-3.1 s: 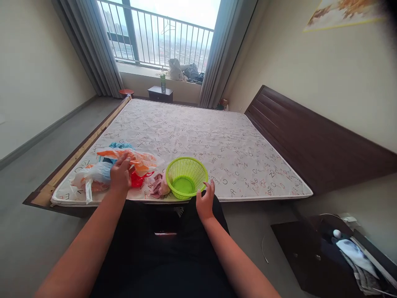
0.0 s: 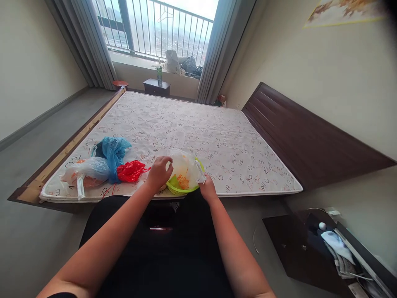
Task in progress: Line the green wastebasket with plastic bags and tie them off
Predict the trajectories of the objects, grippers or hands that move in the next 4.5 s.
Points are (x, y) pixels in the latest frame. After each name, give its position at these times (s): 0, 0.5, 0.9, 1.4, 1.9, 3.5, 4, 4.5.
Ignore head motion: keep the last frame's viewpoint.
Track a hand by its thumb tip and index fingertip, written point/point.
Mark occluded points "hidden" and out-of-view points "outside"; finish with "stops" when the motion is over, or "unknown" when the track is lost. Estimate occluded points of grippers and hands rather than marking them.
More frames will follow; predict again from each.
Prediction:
white plastic bag with orange print: (184, 171) (191, 171) (190, 166) (186, 173) (180, 175) (184, 178) (177, 182) (180, 187)
left hand: (171, 165)/(174, 162) (184, 171)/(187, 169) (182, 174)/(186, 174) (170, 189)/(170, 189) (162, 188)/(163, 187) unknown
right hand: (199, 180)/(198, 174) (202, 178)/(202, 175) (191, 181)/(189, 170) (197, 192)/(199, 190) (202, 189)/(200, 190) (198, 176)/(203, 169) (198, 179)/(195, 166) (194, 171)/(194, 166)

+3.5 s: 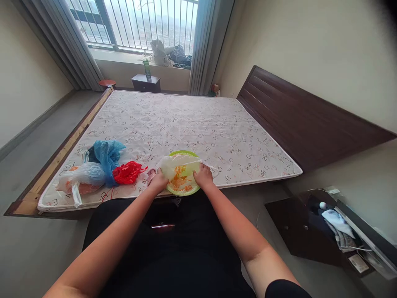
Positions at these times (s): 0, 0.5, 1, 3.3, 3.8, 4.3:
green plastic wastebasket: (182, 173) (175, 178) (178, 181) (184, 176) stops
white plastic bag with orange print: (182, 175) (175, 179) (178, 183) hidden (183, 178) (186, 171)
right hand: (195, 171)/(200, 163) (195, 174)/(191, 160) (190, 166)/(190, 161) unknown

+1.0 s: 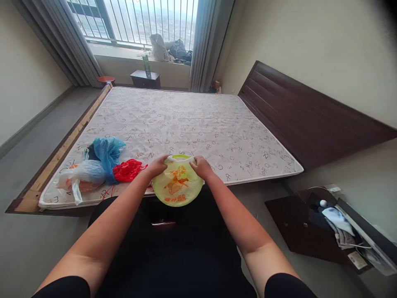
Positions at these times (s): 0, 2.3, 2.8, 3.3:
white plastic bag with orange print: (178, 181) hidden (183, 175) (186, 169)

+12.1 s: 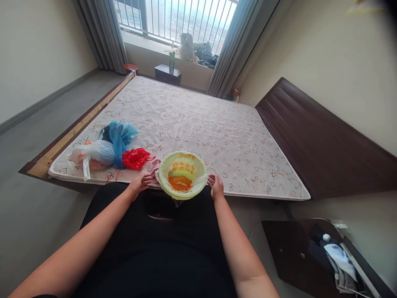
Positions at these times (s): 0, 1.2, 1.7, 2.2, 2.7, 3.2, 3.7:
green plastic wastebasket: (182, 175) (182, 184) (183, 177) stops
left hand: (146, 171)/(151, 174) (161, 192)/(162, 191) (159, 181)/(158, 180) unknown

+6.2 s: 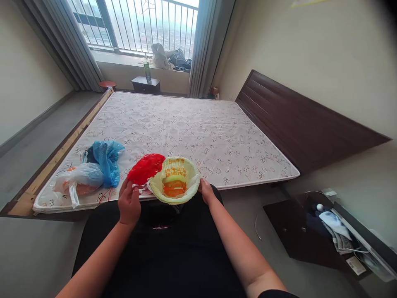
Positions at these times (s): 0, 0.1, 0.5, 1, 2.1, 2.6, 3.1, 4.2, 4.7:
red plastic bag: (146, 168) (158, 171) (178, 177) (189, 179) (174, 186) stops
left hand: (141, 188)/(140, 178) (149, 188)/(148, 178) (172, 192)/(176, 183) (174, 196)/(179, 185) (159, 205)/(157, 206) unknown

